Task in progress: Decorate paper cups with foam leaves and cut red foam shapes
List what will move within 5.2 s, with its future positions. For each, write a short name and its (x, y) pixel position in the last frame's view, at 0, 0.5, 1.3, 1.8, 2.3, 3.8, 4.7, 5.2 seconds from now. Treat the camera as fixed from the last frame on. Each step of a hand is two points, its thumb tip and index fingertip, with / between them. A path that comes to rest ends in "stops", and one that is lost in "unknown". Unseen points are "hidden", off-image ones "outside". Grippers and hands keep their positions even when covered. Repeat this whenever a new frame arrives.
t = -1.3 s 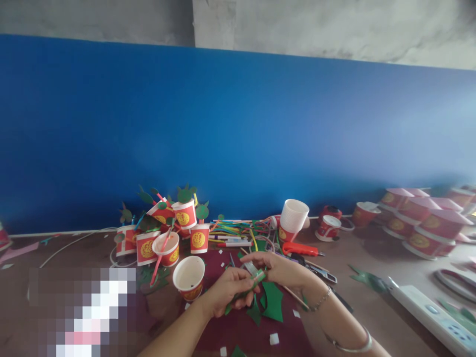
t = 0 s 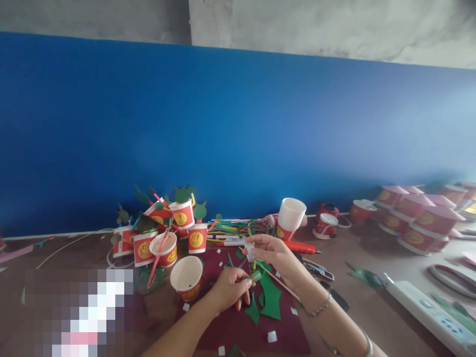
bundle of green and pink straws: (248, 281) (248, 282) (235, 260) (248, 284) (250, 287) (246, 278) (235, 264) (231, 271)
small roll of clear tape: (250, 251) (252, 250) (251, 251) (252, 252) (250, 249) (249, 241) (248, 259) (250, 261)
left hand: (256, 280)/(254, 290) (255, 281)/(256, 293) (240, 258)/(238, 261) (260, 283)/(251, 287) (259, 288)/(251, 288) (256, 275)/(251, 282) (240, 255)/(241, 261) (238, 253)/(236, 262)
right hand: (250, 249)/(245, 242) (254, 244)/(250, 240) (253, 245)/(250, 249) (253, 243)/(249, 242) (252, 244)/(247, 238) (257, 239)/(249, 230) (247, 256)/(243, 244) (248, 261)/(251, 260)

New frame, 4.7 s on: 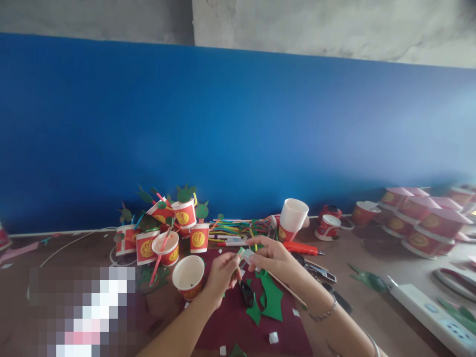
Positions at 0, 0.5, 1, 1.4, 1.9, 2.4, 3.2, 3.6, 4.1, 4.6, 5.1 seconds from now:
bundle of green and pink straws: (237, 264) (233, 271) (235, 278) (245, 286) (254, 293) (251, 283) (239, 269) (234, 262) (235, 263) (230, 258) (229, 257)
small roll of clear tape: (250, 259) (251, 261) (251, 260) (251, 266) (251, 253) (248, 251) (254, 264) (254, 264) (253, 265) (241, 263) (240, 260)
left hand: (242, 255)/(242, 261) (240, 253)/(237, 262) (244, 262)/(245, 271) (255, 280)/(253, 290) (256, 293)/(255, 300) (259, 278)/(260, 288) unknown
right hand: (249, 256)/(245, 244) (250, 261)/(252, 260) (253, 269)/(247, 252) (259, 270)/(243, 256) (256, 250)/(249, 238) (253, 250)/(246, 242) (252, 267)/(248, 253) (258, 272)/(249, 258) (260, 272)/(249, 260) (248, 294)/(244, 283) (272, 280)/(258, 276)

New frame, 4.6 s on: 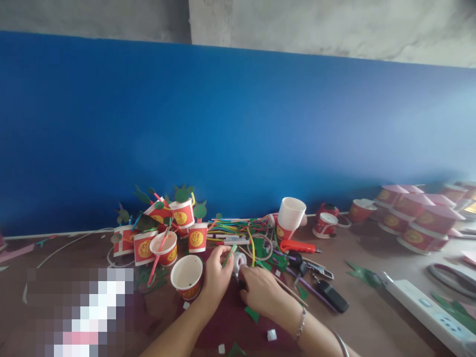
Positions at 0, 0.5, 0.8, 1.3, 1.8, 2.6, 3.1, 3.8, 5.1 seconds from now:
bundle of green and pink straws: (228, 257) (227, 256) (225, 257) (225, 257) (233, 257) (234, 255) (231, 270) stops
small roll of clear tape: (239, 262) (238, 259) (235, 257) (236, 259) (237, 264) (240, 261) (243, 240) (256, 280) (256, 280)
black-handled scissors: (242, 282) (248, 285) (252, 283) (262, 283) (262, 261) (258, 260) (260, 253) (259, 257) (244, 285)
left hand: (232, 254)/(232, 251) (230, 254)/(232, 252) (229, 253)/(230, 250) (228, 253)/(231, 250) (230, 256)/(238, 251) (232, 256)/(238, 248) (235, 251)/(232, 248) (229, 249)/(226, 249) (234, 265)/(235, 262)
right hand: (246, 293)/(243, 282) (270, 279)/(256, 274) (275, 274)/(258, 266) (276, 297)/(259, 272) (279, 269)/(264, 265) (272, 270)/(260, 261) (264, 261)/(261, 255) (260, 270)/(260, 261) (247, 277)/(255, 277)

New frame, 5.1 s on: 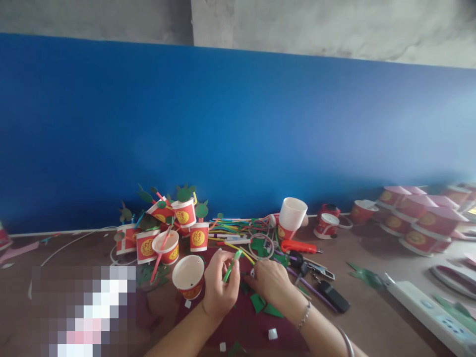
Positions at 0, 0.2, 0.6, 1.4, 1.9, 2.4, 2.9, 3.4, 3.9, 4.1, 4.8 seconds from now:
bundle of green and pink straws: (231, 268) (231, 267) (232, 268) (246, 269) (250, 257) (234, 254) (233, 251) (225, 264) (220, 262) (218, 259) (221, 265)
black-handled scissors: (245, 285) (245, 286) (235, 289) stops
left hand: (235, 265)/(237, 261) (235, 263)/(236, 260) (230, 251)/(229, 249) (253, 259)/(252, 266) (261, 270)/(260, 274) (242, 268)/(246, 274) (229, 261)/(233, 267) (213, 247)/(215, 247) (215, 244)/(218, 256) (214, 244)/(215, 259) (223, 257)/(221, 272)
right hand: (248, 276)/(256, 277) (251, 279)/(256, 279) (248, 246)/(244, 252) (246, 245)/(247, 256) (253, 237)/(255, 249) (233, 227)/(233, 234) (230, 235)/(229, 226) (219, 255)/(216, 246) (222, 263)/(212, 258) (228, 268)/(216, 255) (218, 246)/(221, 255)

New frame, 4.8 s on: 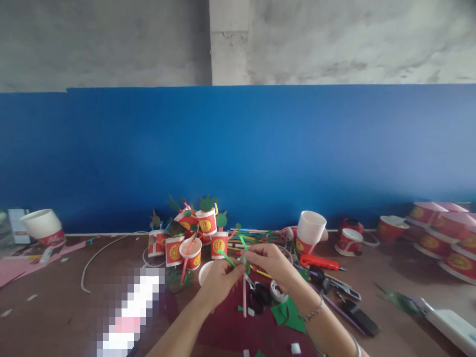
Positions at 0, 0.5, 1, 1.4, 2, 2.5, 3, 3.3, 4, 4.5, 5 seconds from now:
bundle of green and pink straws: (244, 272) (246, 272) (243, 277) (241, 281) (246, 273) (250, 248) (241, 266) (242, 263) (238, 271) stops
red and white paper cup with pierced bottom: (206, 275) (206, 275) (206, 275) (206, 275) (206, 275) (216, 279) (236, 278) (237, 277) (238, 283) stops
left hand: (246, 264)/(244, 280) (239, 254)/(240, 262) (240, 258)/(235, 273) (242, 260)/(236, 271) (235, 251)/(231, 260) (219, 291)/(217, 244) (236, 290)/(235, 242) (234, 291)/(240, 247) (238, 300)/(236, 244) (246, 310)/(244, 256) (251, 289)/(246, 270)
right hand: (242, 254)/(243, 263) (247, 251)/(251, 262) (243, 267)/(246, 275) (238, 270)/(249, 277) (246, 259)/(247, 265) (256, 241)/(256, 247) (244, 268)/(250, 276) (244, 265)/(249, 274) (243, 272)/(246, 281) stops

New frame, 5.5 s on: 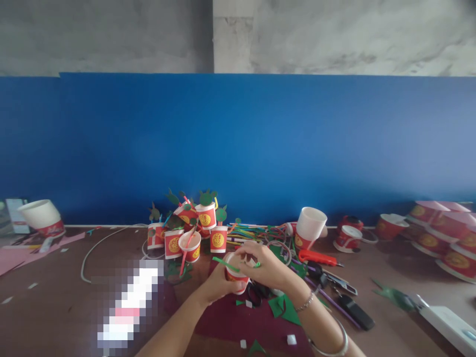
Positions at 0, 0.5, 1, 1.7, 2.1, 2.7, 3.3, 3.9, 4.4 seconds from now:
bundle of green and pink straws: (237, 268) (239, 266) (252, 280) (252, 280) (249, 280) hidden hidden hidden hidden
red and white paper cup with pierced bottom: (237, 274) (240, 274) (251, 289) (244, 281) (243, 278) (241, 276) (238, 273) stops
left hand: (248, 286)/(245, 262) (246, 284)/(244, 248) (252, 307)/(259, 280) (251, 296)/(253, 265) (252, 296)/(253, 261) (251, 294)/(253, 260) (250, 290)/(251, 258) (251, 287)/(250, 255) (250, 286)/(249, 256)
right hand: (241, 264)/(235, 259) (243, 255)/(237, 252) (242, 257)/(238, 258) (236, 264)/(240, 271) (245, 266)/(246, 277) (241, 266)/(239, 272) (237, 263)/(234, 268) (236, 261)/(235, 268) (235, 264)/(230, 267)

